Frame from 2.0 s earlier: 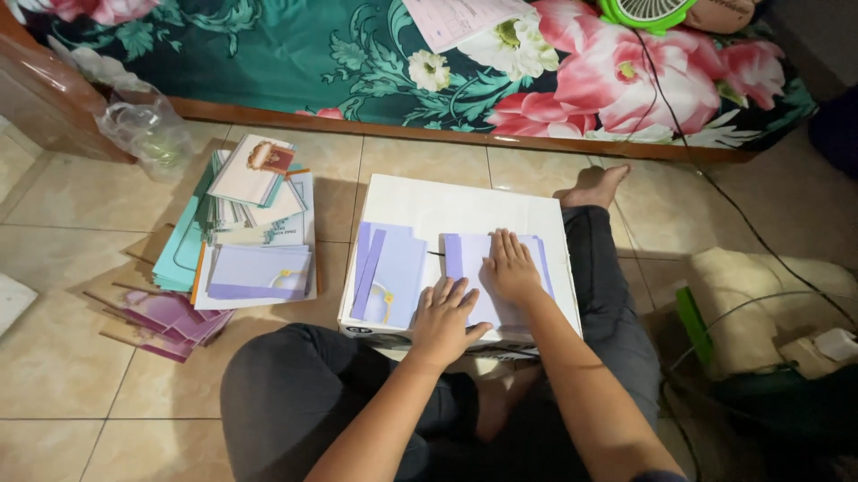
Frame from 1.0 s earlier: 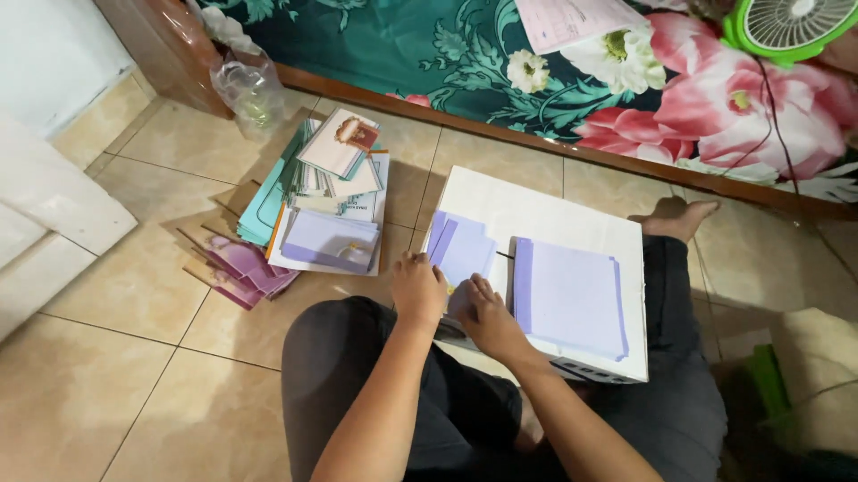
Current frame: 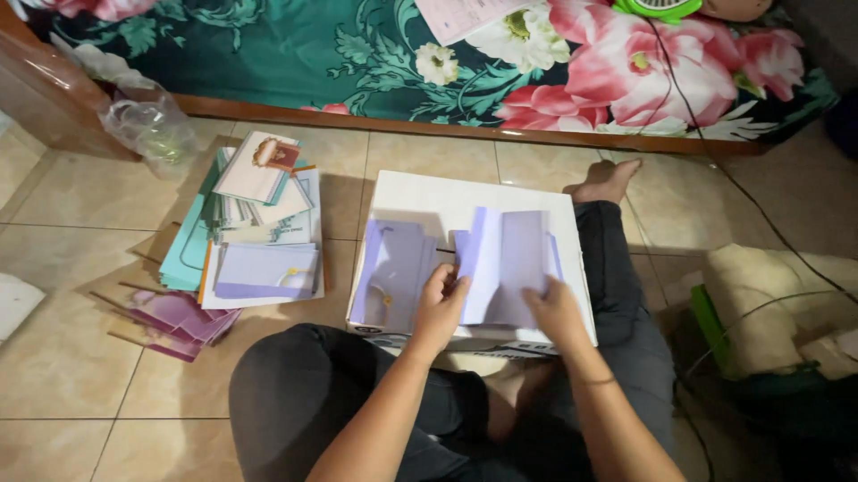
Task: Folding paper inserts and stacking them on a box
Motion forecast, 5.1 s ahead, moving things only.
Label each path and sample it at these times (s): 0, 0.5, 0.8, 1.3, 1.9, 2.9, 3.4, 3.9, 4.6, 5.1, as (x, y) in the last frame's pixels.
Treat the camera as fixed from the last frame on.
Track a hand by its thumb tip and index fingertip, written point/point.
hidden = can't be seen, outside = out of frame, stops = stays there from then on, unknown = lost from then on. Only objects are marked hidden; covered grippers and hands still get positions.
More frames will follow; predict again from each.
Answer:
lavender folded paper insert: (395, 274) (395, 274) (395, 274) (395, 274) (395, 274) (395, 274) (395, 274) (442, 249) (499, 277) (494, 276)
left hand: (467, 278)/(467, 278) (500, 329)/(493, 300) (497, 322)/(494, 299) (494, 323)/(491, 300) (493, 326)/(491, 301) (490, 323)/(478, 287) (356, 281)/(347, 277) (436, 273)/(434, 277) (496, 324)/(490, 297) (497, 322)/(490, 295)
right hand: (527, 294)/(534, 286) (545, 296)/(561, 276) (545, 302)/(556, 277) (495, 273)/(504, 246) (492, 249)/(505, 225) (506, 333)/(517, 300) (391, 318)/(398, 285) (436, 298)/(457, 258) (540, 304)/(552, 273) (493, 274)/(504, 247)

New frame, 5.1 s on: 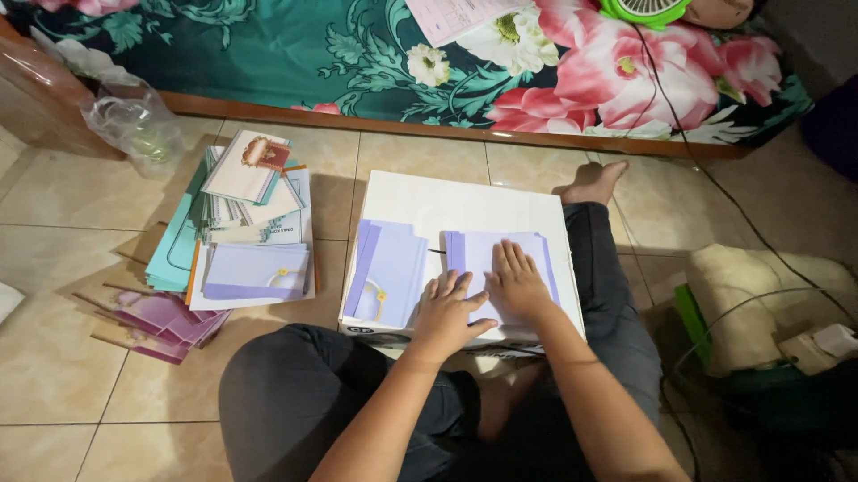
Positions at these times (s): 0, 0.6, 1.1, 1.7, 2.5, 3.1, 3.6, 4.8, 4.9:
lavender folded paper insert: (390, 273) (390, 273) (390, 273) (390, 273) (387, 254) (517, 275) (506, 277) (499, 277) (499, 277)
left hand: (494, 321)/(487, 294) (494, 317)/(468, 280) (476, 309)/(467, 280) (377, 265)/(371, 256) (370, 272)/(364, 269) (497, 303)/(488, 309) (477, 304)/(485, 281) (491, 321)/(485, 295) (490, 323)/(484, 296)
right hand: (489, 274)/(500, 248) (488, 261)/(501, 237) (485, 258)/(496, 234) (431, 318)/(430, 287) (379, 313)/(388, 280) (501, 323)/(522, 265) (542, 300)/(556, 278) (499, 320)/(502, 286) (490, 301)/(493, 268)

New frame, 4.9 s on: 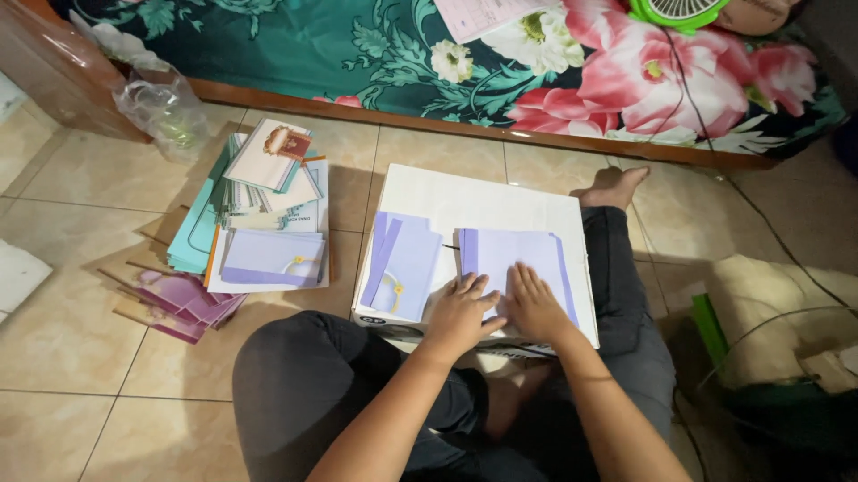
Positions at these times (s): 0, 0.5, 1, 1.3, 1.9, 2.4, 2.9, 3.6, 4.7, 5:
lavender folded paper insert: (408, 266) (408, 266) (408, 266) (408, 266) (408, 266) (406, 253) (460, 240) (524, 279) (515, 277) (515, 277)
left hand: (504, 321)/(499, 295) (496, 315)/(488, 283) (497, 317)/(487, 285) (490, 309)/(485, 284) (376, 276)/(365, 271) (380, 282)/(372, 273) (452, 277)/(455, 277) (486, 311)/(490, 291) (494, 313)/(487, 288) (495, 314)/(486, 283)
right hand: (504, 300)/(509, 267) (511, 316)/(517, 287) (502, 265)/(519, 244) (514, 320)/(525, 296) (401, 317)/(414, 285) (403, 322)/(418, 286) (456, 279)/(471, 255) (557, 309)/(569, 287) (502, 281)/(513, 255) (498, 278)/(514, 256)

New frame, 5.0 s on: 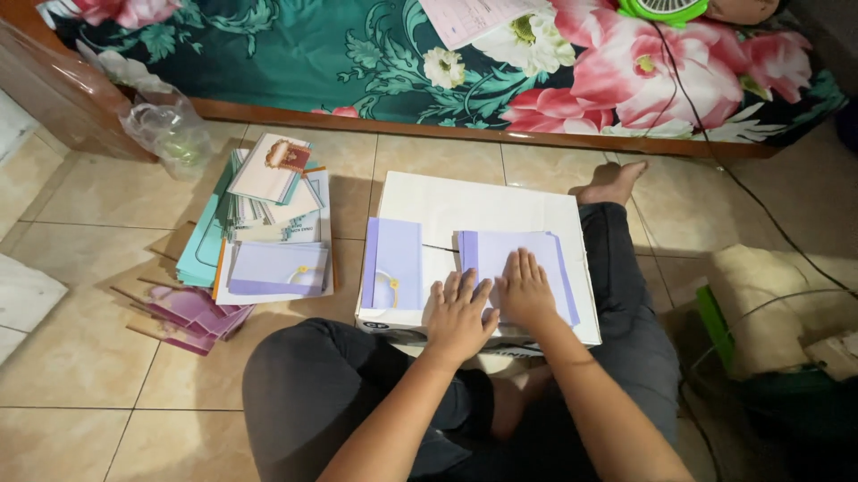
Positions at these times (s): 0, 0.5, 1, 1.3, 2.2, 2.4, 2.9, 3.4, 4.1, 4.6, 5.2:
lavender folded paper insert: (394, 264) (394, 264) (394, 264) (394, 264) (485, 255) (519, 270) (511, 279) stops
left hand: (497, 313)/(488, 282) (490, 312)/(486, 283) (464, 302)/(468, 286) (370, 275)/(364, 277) (458, 277)/(453, 279) (471, 283)/(463, 283) (493, 306)/(482, 289) (489, 305)/(480, 287) (488, 305)/(480, 289) (483, 307)/(480, 291) (451, 293)/(454, 278)
right hand: (500, 278)/(516, 255) (495, 249)/(511, 228) (490, 324)/(504, 302) (406, 307)/(412, 273) (509, 289)/(514, 268) (556, 293)/(564, 285) (550, 307)/(567, 272) (493, 259)/(511, 236) (495, 273)/(509, 249) (494, 257)/(509, 234) (480, 317)/(483, 289)

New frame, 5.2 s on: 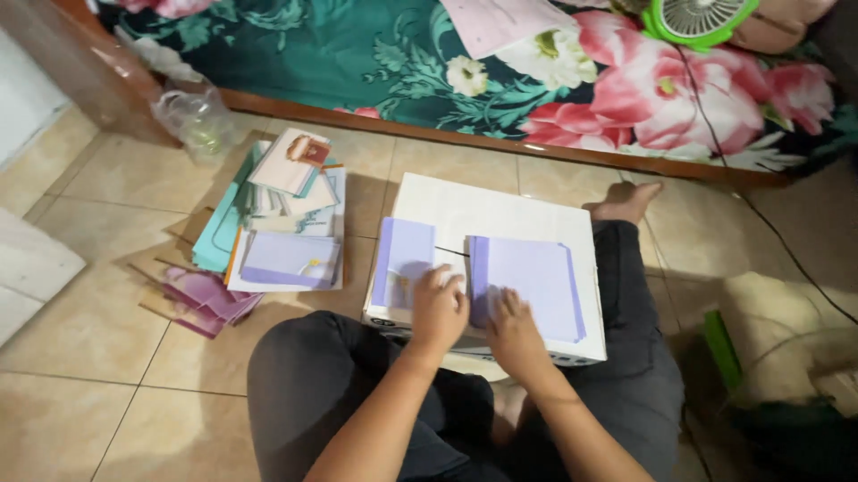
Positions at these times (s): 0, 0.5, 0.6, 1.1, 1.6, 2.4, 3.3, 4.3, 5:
lavender folded paper insert: (405, 262) (405, 262) (405, 262) (452, 249) (536, 284) (520, 282) stops
left hand: (460, 295)/(464, 281) (388, 275)/(370, 258) (389, 274)/(371, 257) (445, 271)/(443, 258) (484, 292)/(476, 259) (512, 332)/(503, 294) (509, 331)/(500, 294) (514, 328)/(499, 299) (480, 299)/(460, 272)
right hand: (487, 322)/(492, 294) (406, 305)/(424, 268) (406, 307)/(424, 270) (443, 284)/(481, 251) (563, 307)/(577, 300) (557, 307)/(581, 286) (516, 328)/(519, 299) (520, 272)/(530, 247) (533, 278)/(532, 250)

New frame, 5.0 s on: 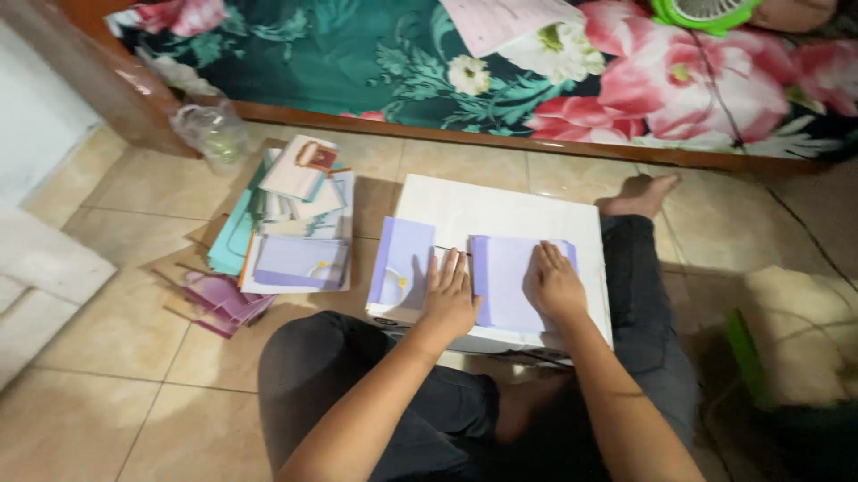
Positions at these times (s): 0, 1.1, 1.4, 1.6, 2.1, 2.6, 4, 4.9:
lavender folded paper insert: (404, 264) (404, 264) (414, 249) (476, 237) (524, 275) stops
left hand: (482, 297)/(463, 270) (401, 279)/(374, 256) (416, 270)/(408, 269) (467, 270)/(472, 272) (483, 291)/(474, 283) (512, 298)/(506, 270) (534, 309)/(529, 281) (384, 272)/(377, 268)
right hand: (538, 276)/(538, 248) (415, 308)/(423, 275) (414, 306)/(436, 271) (466, 280)/(489, 260) (555, 307)/(569, 290) (533, 315)/(539, 288) (547, 313)/(553, 287) (430, 299)/(427, 280)

